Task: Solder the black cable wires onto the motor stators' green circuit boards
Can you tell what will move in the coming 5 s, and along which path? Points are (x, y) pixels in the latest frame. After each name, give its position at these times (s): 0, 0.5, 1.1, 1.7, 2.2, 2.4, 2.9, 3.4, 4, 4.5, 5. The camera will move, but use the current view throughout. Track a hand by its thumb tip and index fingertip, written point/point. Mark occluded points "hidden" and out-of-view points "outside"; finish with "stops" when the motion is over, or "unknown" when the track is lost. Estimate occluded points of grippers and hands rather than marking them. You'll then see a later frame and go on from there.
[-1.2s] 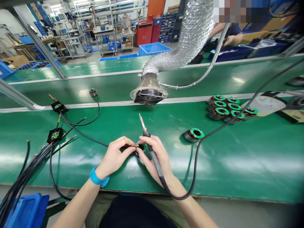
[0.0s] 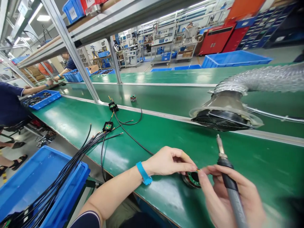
soldering iron: (230, 187) (229, 199) (213, 192) outside outside outside outside outside outside outside outside
motor stator with green circuit board: (192, 179) (192, 179) (196, 173) (194, 179) stops
black cable with junction box: (131, 136) (140, 130) (137, 130) (142, 133) (142, 134) (143, 134) (145, 135) (147, 134) (150, 134) (150, 134) (152, 133)
left hand: (208, 178)/(196, 171) (210, 166)/(196, 167) (189, 166)/(187, 169) (196, 175)/(195, 179) (196, 176)/(194, 178) (195, 175)/(195, 179) (196, 176)/(195, 179) (197, 176)/(197, 179) (198, 176)/(196, 181) stops
right hand: (200, 168)/(209, 167) (206, 172)/(215, 179) (196, 175)/(205, 168) outside outside outside outside outside/(242, 224) outside outside/(250, 224) outside

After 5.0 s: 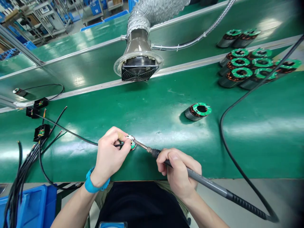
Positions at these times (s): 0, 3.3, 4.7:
soldering iron: (185, 170) (184, 137) (191, 101)
motor stator with green circuit board: (198, 111) (167, 121) (169, 122)
black cable with junction box: (68, 130) (21, 95) (21, 95)
left hand: (128, 139)/(128, 146) (34, 133)/(41, 134) unknown
right hand: (169, 152)/(158, 164) (171, 127)/(172, 116) (186, 91)/(184, 81)

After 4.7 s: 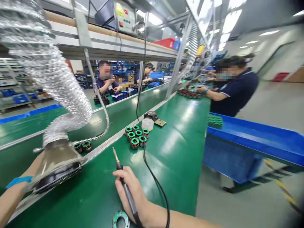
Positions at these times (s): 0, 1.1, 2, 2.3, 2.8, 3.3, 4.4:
soldering iron: (127, 193) (131, 199) (133, 224) outside outside outside hidden
motor stator with green circuit board: (78, 148) (78, 148) (78, 148) (90, 221) outside outside outside
motor stator with green circuit board: (87, 146) outside (115, 194) stops
right hand: (120, 182)/(114, 176) (120, 186)/(114, 177) (119, 224)/(115, 207) outside/(84, 213) outside/(80, 226) outside unknown

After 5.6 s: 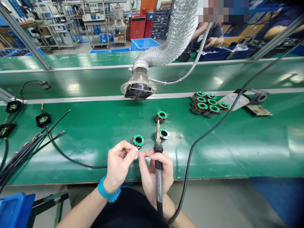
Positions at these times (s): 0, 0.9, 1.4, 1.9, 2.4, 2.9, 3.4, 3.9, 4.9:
soldering iron: (159, 171) (153, 163) (197, 184) (194, 182) (194, 180) (192, 177) (191, 175) (195, 173) (189, 174)
motor stator with green circuit board: (138, 141) (139, 156) stops
black cable with junction box: (69, 158) (66, 166) (72, 161) (77, 159) (80, 157) (83, 155) stops
left hand: (138, 147)/(135, 151) (134, 148)/(134, 151) (139, 154)/(140, 157) (138, 156)/(141, 157) (138, 157)/(141, 157) (138, 157)/(142, 157) (139, 156)/(142, 157) (138, 156)/(141, 158) (136, 160)/(140, 157)
right hand: (142, 155)/(149, 158) (134, 160)/(141, 149) (189, 168)/(175, 171) (183, 167)/(171, 176) (183, 166)/(171, 175) (183, 164)/(169, 171) (182, 162)/(169, 171) (186, 159)/(174, 171) (178, 161)/(166, 170)

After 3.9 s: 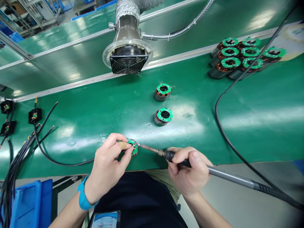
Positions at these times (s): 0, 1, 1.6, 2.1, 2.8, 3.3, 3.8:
soldering iron: (199, 167) (192, 168) (194, 160) (202, 162) (193, 183) (198, 194) (192, 165)
right hand: (189, 149)/(172, 163) (178, 152)/(161, 162) (174, 143)/(162, 158) (184, 145)/(173, 161) (179, 166)/(167, 177) (193, 181)/(172, 184) (176, 147)/(169, 139)

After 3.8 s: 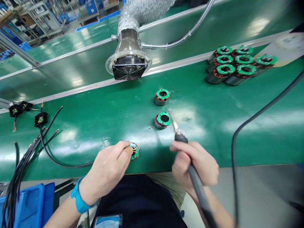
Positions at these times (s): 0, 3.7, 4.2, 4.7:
soldering iron: (191, 168) hidden (149, 137) (176, 151)
motor stator with green circuit board: (163, 120) hidden (141, 132) (164, 140)
black cable with junction box: (58, 163) (65, 96) stops
left hand: (128, 155)/(133, 151) outside unknown

